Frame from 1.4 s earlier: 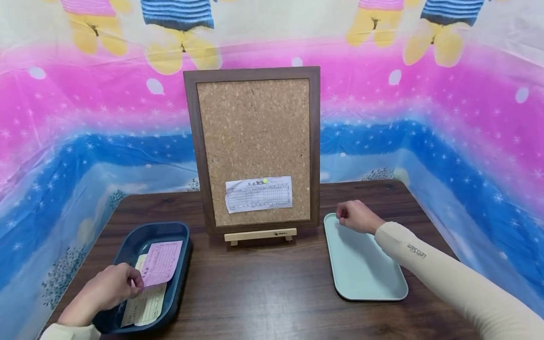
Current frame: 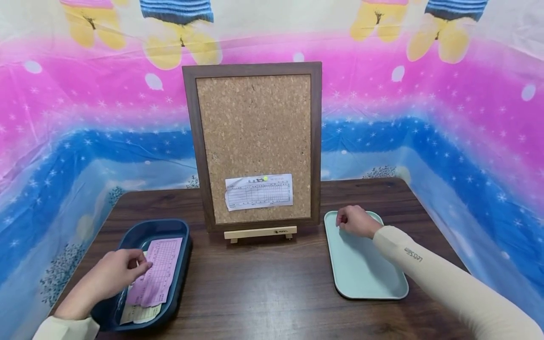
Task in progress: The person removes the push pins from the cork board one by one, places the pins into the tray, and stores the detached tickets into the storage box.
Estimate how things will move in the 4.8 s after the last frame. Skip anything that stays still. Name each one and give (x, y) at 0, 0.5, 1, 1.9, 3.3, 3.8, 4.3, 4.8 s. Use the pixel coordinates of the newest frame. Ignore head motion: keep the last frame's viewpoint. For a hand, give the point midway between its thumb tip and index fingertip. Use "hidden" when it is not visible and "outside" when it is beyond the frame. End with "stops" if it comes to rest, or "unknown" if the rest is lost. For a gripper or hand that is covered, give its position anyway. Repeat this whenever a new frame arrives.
left hand: (150, 265) (159, 242) (171, 226) (189, 220) (228, 199) stops
right hand: (331, 222) (327, 211) (322, 199) (312, 197) (280, 189) (273, 182) (261, 180) (258, 180)

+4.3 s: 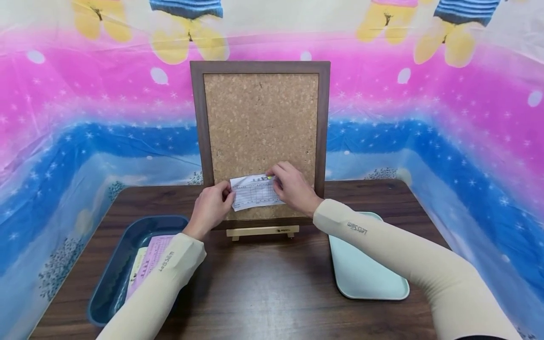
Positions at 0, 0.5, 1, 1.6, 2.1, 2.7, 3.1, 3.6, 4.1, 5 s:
white paper ticket: (262, 192) (262, 191) (262, 191) (262, 192) (262, 191) (262, 192) (259, 192) (249, 185) (240, 184) (206, 193)
left hand: (231, 194) (231, 192) (231, 193) (231, 193) (231, 194) (231, 194) (230, 192) (216, 188) (207, 187) (172, 193)
right hand: (266, 179) (262, 178) (263, 178) (263, 180) (263, 180) (264, 183) (265, 181) (281, 178) (289, 177) (313, 182)

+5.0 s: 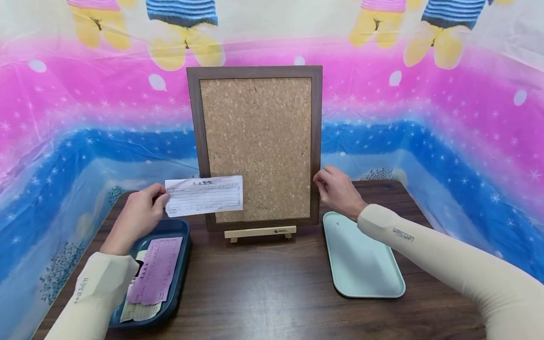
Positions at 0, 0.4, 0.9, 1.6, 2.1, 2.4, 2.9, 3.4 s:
white paper ticket: (204, 195) (185, 204) (164, 216) (147, 235) (147, 245) (145, 260) (151, 263) (153, 261)
left hand: (170, 196) (152, 202) (132, 211) (113, 229) (112, 247) (114, 260) (128, 270) (137, 277)
right hand: (308, 183) (316, 190) (320, 196) (318, 202) (321, 208) (325, 210) (325, 216) (325, 222)

